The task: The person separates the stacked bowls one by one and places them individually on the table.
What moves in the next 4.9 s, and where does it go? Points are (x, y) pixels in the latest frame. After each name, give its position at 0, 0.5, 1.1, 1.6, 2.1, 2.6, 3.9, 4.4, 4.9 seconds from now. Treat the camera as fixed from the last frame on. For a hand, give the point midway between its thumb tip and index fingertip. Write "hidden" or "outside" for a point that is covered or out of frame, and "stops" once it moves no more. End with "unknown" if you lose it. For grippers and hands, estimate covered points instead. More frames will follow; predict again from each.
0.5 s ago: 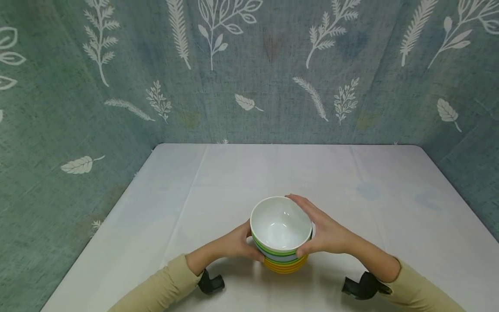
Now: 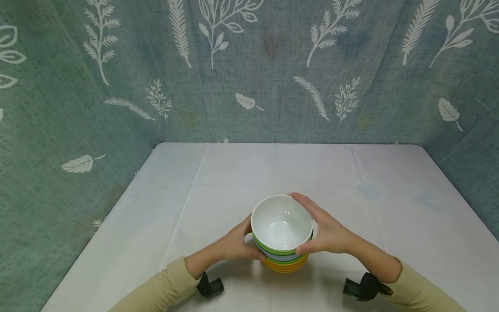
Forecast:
white bowl: (282, 223) (281, 223) (282, 222) (292, 206) (318, 182) (341, 172) (377, 149) (385, 151) (386, 154)
right hand: (281, 219) (281, 220) (281, 220) (292, 204) (316, 183) (340, 174) (375, 150) (383, 150) (383, 152)

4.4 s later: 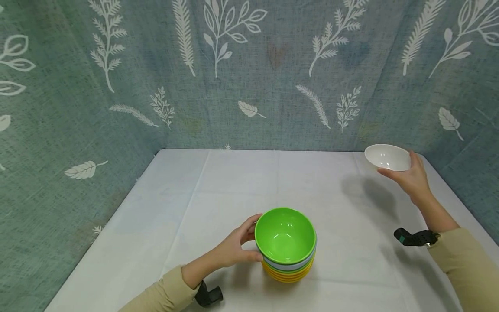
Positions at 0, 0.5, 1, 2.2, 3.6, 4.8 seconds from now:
white bowl: (388, 159) (389, 162) (389, 166) (380, 170) stops
right hand: (385, 158) (385, 159) (387, 164) (378, 172) (368, 170) unknown

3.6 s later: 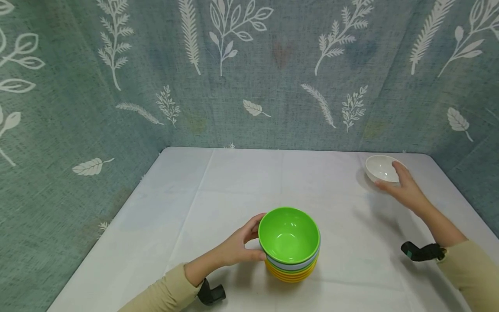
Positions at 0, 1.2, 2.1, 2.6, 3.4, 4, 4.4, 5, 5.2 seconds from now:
green bowl: (289, 236) (289, 236) (289, 236) (289, 235) (289, 235) (291, 233) (296, 224) (304, 198) (307, 188)

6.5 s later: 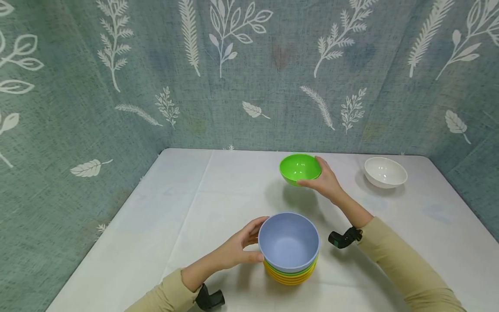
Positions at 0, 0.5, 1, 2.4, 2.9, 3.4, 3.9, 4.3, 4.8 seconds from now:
right hand: (297, 168) (295, 170) (296, 171) (296, 168) (299, 165) (303, 180) (304, 198) (301, 221) (295, 240)

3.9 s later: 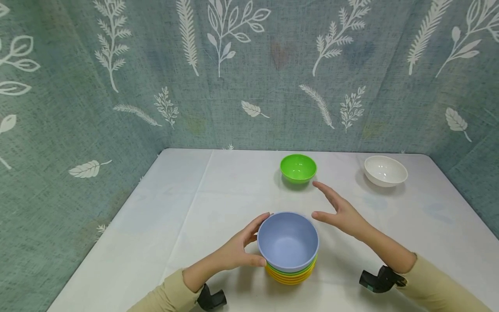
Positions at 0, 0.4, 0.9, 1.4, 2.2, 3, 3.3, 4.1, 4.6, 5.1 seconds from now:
light blue bowl: (288, 242) (288, 242) (288, 242) (288, 242) (289, 241) (286, 236) (280, 224) (264, 194) (253, 183) (242, 176)
left hand: (261, 232) (260, 233) (262, 232) (264, 232) (269, 234) (266, 228) (260, 217) (244, 189) (236, 180) (226, 174)
right hand: (303, 197) (301, 221) (295, 240) (293, 243) stops

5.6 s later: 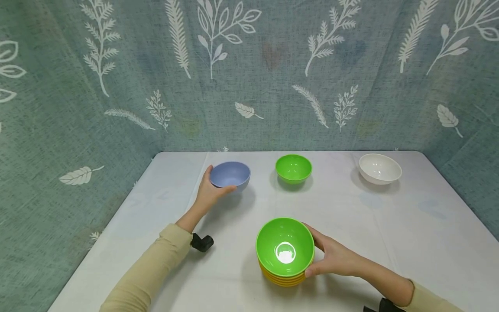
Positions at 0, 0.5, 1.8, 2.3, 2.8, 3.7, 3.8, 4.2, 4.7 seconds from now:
light blue bowl: (230, 177) (227, 178) (223, 169) stops
left hand: (214, 175) (211, 174) (207, 171) (206, 169) (203, 167) (209, 172) (210, 175) (226, 190) (246, 209)

